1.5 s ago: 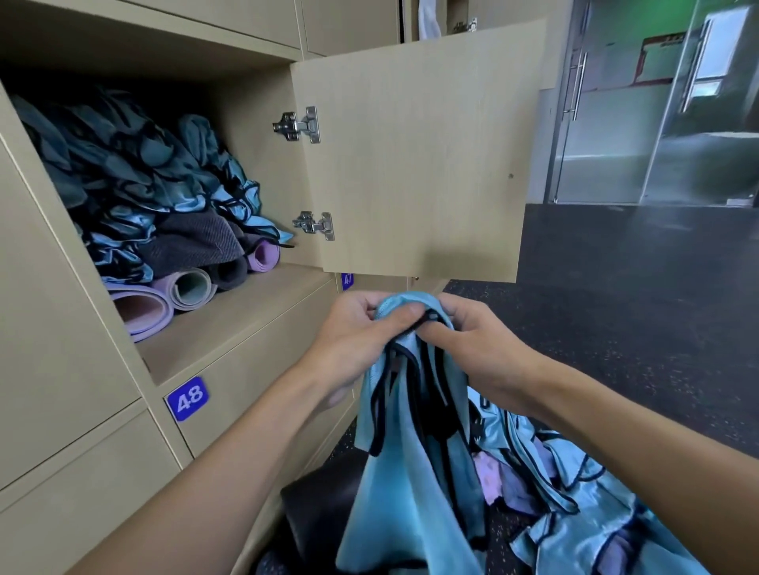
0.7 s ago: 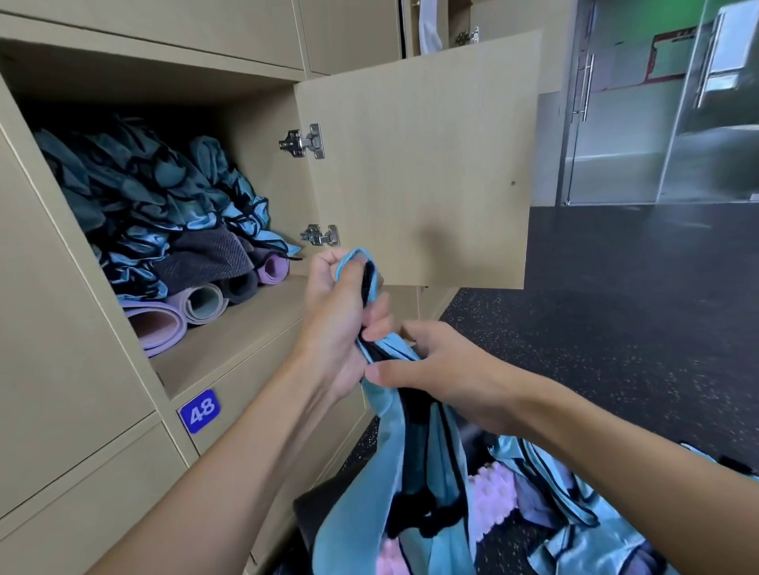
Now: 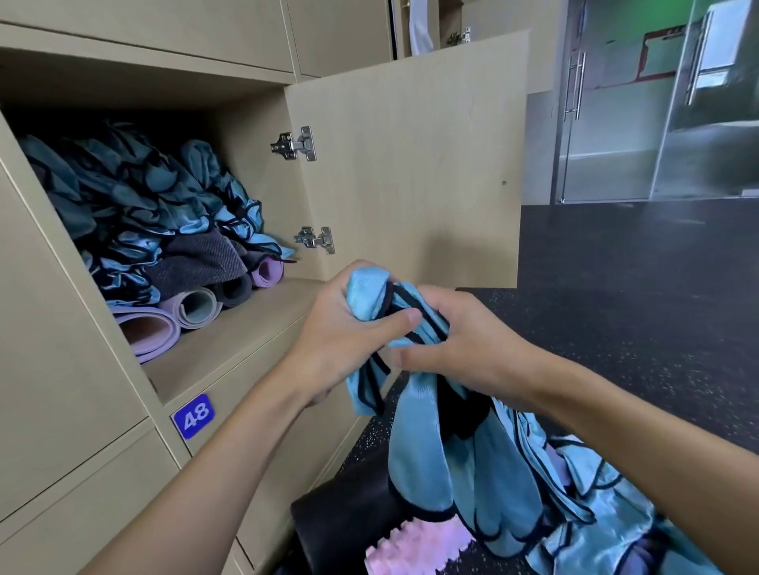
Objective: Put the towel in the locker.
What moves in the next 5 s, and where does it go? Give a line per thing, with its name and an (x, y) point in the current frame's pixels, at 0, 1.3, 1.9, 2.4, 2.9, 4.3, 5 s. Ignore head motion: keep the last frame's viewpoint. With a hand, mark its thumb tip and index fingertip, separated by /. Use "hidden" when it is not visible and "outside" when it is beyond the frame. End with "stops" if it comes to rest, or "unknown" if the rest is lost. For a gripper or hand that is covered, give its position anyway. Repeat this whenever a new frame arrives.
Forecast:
light blue bib with black trim: (441, 409) (392, 347) (347, 290) (250, 222) (205, 209) (155, 135) (161, 141)
left hand: (419, 315)/(398, 291) (335, 286)/(321, 241) (358, 255)/(336, 233) (266, 218)/(240, 200) (227, 235)/(190, 200) (176, 210)/(117, 195) (175, 214)/(119, 198)
right hand: (391, 354)/(387, 324) (401, 374)/(396, 296) (336, 311)/(336, 245) (239, 199)/(268, 169) (203, 217)/(197, 199) (147, 147)/(151, 128) (157, 156)/(160, 125)

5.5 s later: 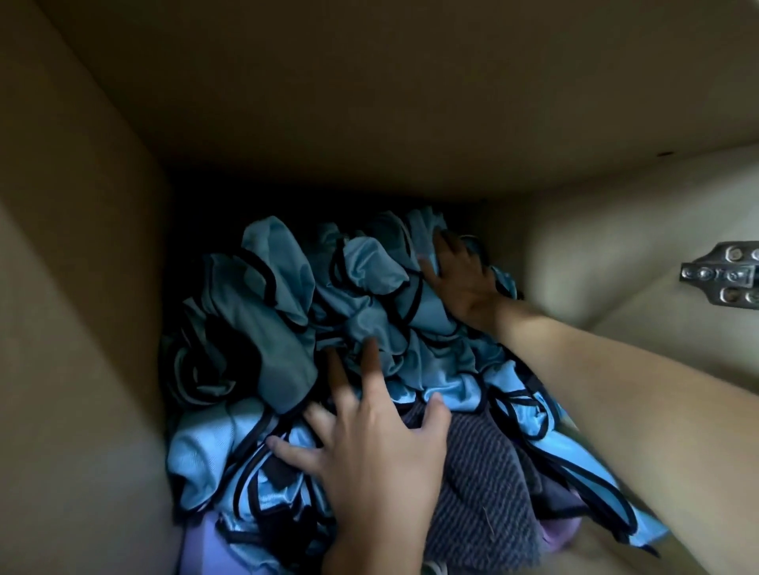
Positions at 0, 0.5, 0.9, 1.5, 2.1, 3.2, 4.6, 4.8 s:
light blue bib with black trim: (427, 243) (446, 252) stops
left hand: (432, 380)/(358, 326) (433, 389)/(370, 339) (549, 512)/(468, 416) unknown
right hand: (417, 257)/(434, 228) (452, 292)/(469, 249) (587, 447)/(587, 381) unknown

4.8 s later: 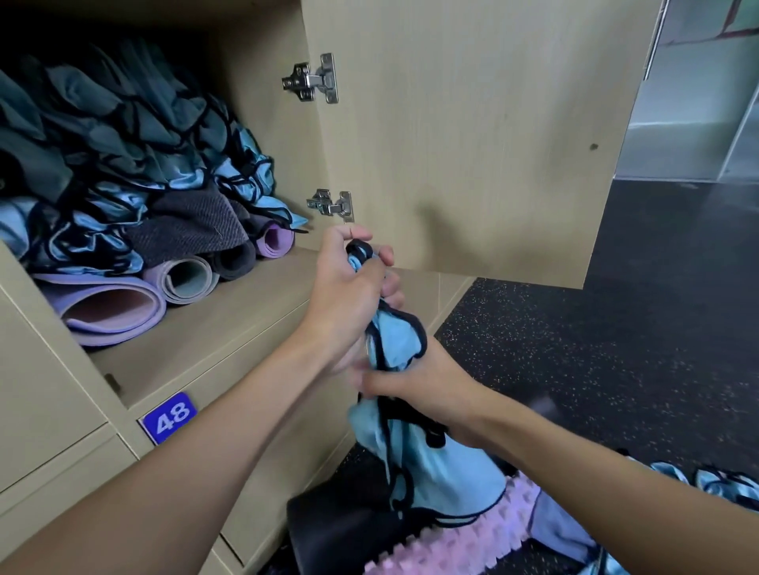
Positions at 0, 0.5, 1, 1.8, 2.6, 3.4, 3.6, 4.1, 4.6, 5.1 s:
light blue bib with black trim: (409, 415) (462, 447) (439, 364) (369, 328) (351, 270) (158, 148) (161, 120) (85, 27) (10, 57) (16, 67)
left hand: (376, 272)/(366, 239) (411, 312)/(409, 294) (351, 276)/(346, 272) (325, 253)/(301, 200) (360, 239)/(332, 215) (161, 151)/(129, 148) (163, 128)/(134, 125) (108, 130)/(44, 99) (113, 150)/(49, 126) (143, 180)/(61, 154)
right hand: (352, 385)/(364, 342) (405, 360)/(405, 312) (413, 370)/(407, 314) (402, 382)/(398, 315) (347, 297)/(376, 215) (162, 171)/(164, 128) (165, 142)/(161, 106) (89, 38)/(99, 8) (17, 86)/(15, 30) (31, 95)/(22, 47)

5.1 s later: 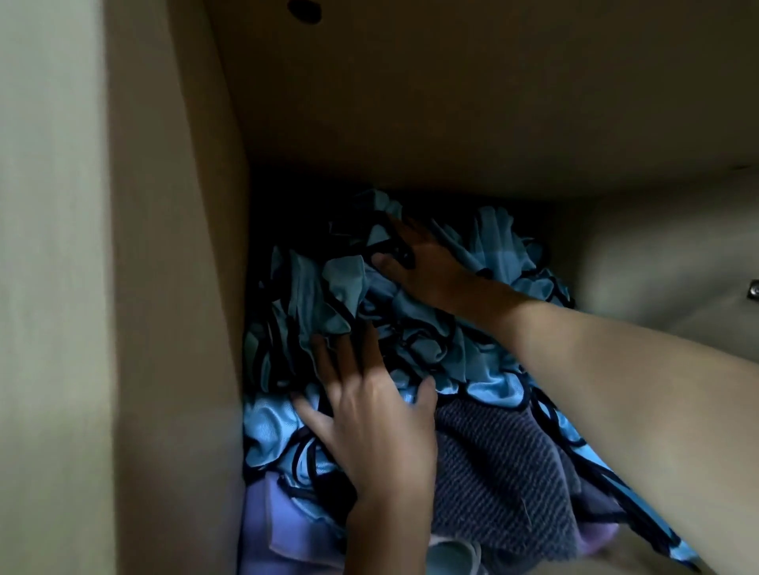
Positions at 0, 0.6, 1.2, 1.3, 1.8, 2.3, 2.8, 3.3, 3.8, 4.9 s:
light blue bib with black trim: (374, 231) (391, 231) stops
left hand: (439, 378)/(368, 325) (453, 371)/(386, 324) outside unknown
right hand: (371, 257)/(385, 212) (430, 305)/(454, 227) outside unknown

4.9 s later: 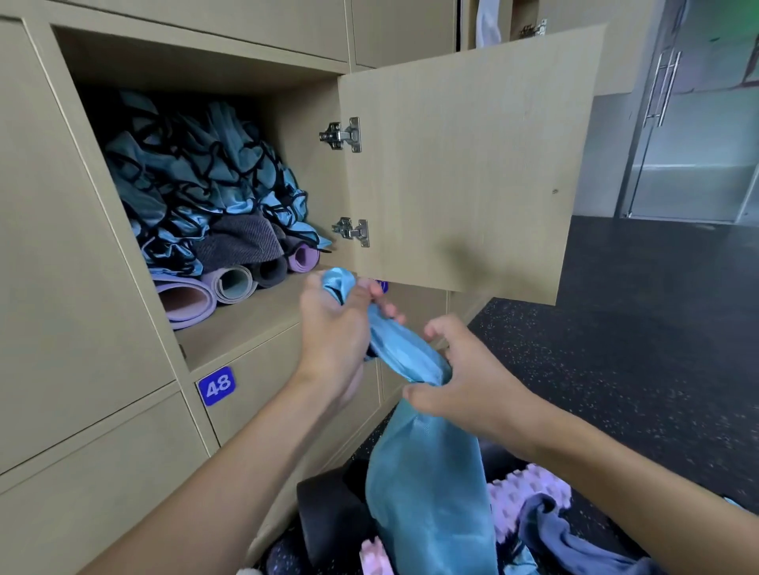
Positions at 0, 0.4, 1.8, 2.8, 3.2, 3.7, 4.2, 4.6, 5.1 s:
light blue bib with black trim: (421, 433) (466, 424) (414, 362) (269, 251) (297, 247) (312, 272) stops
left hand: (362, 286)/(358, 274) (439, 310)/(418, 291) (365, 276)/(345, 242) (272, 228)/(259, 222) (291, 248)/(288, 238) (311, 300)/(299, 290) (336, 311)/(330, 304) (437, 444)/(431, 436) (464, 559)/(457, 541)
right hand: (403, 390)/(416, 346) (436, 361)/(455, 326) (417, 384)/(414, 315) (252, 280)/(273, 217) (287, 265)/(295, 228) (297, 275)/(316, 251) (343, 310)/(350, 289) (454, 422)/(458, 408) (468, 546)/(475, 495)

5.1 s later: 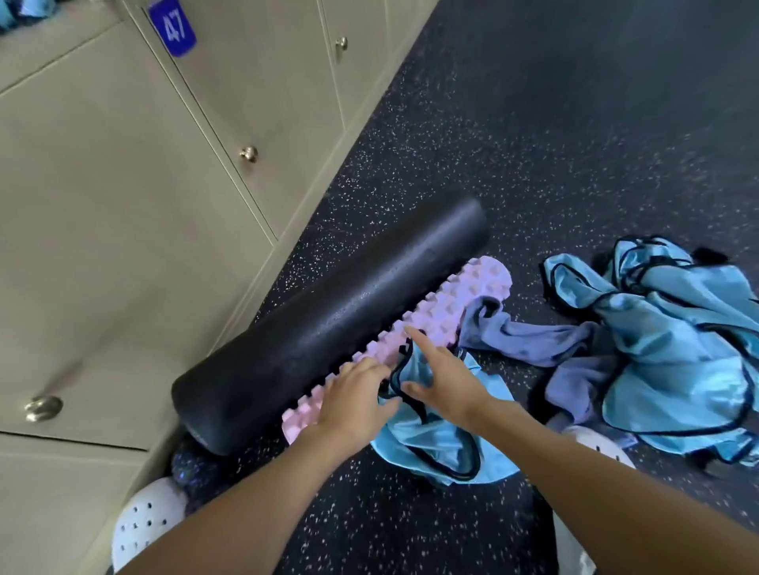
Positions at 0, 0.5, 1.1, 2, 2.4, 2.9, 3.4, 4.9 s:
light blue bib with black trim: (448, 427) (437, 412) hidden hidden hidden hidden hidden hidden
left hand: (401, 395)/(391, 376) (390, 337)/(383, 349) (248, 12)/outside unknown
right hand: (404, 381)/(405, 324) (407, 321)/(414, 333) unknown

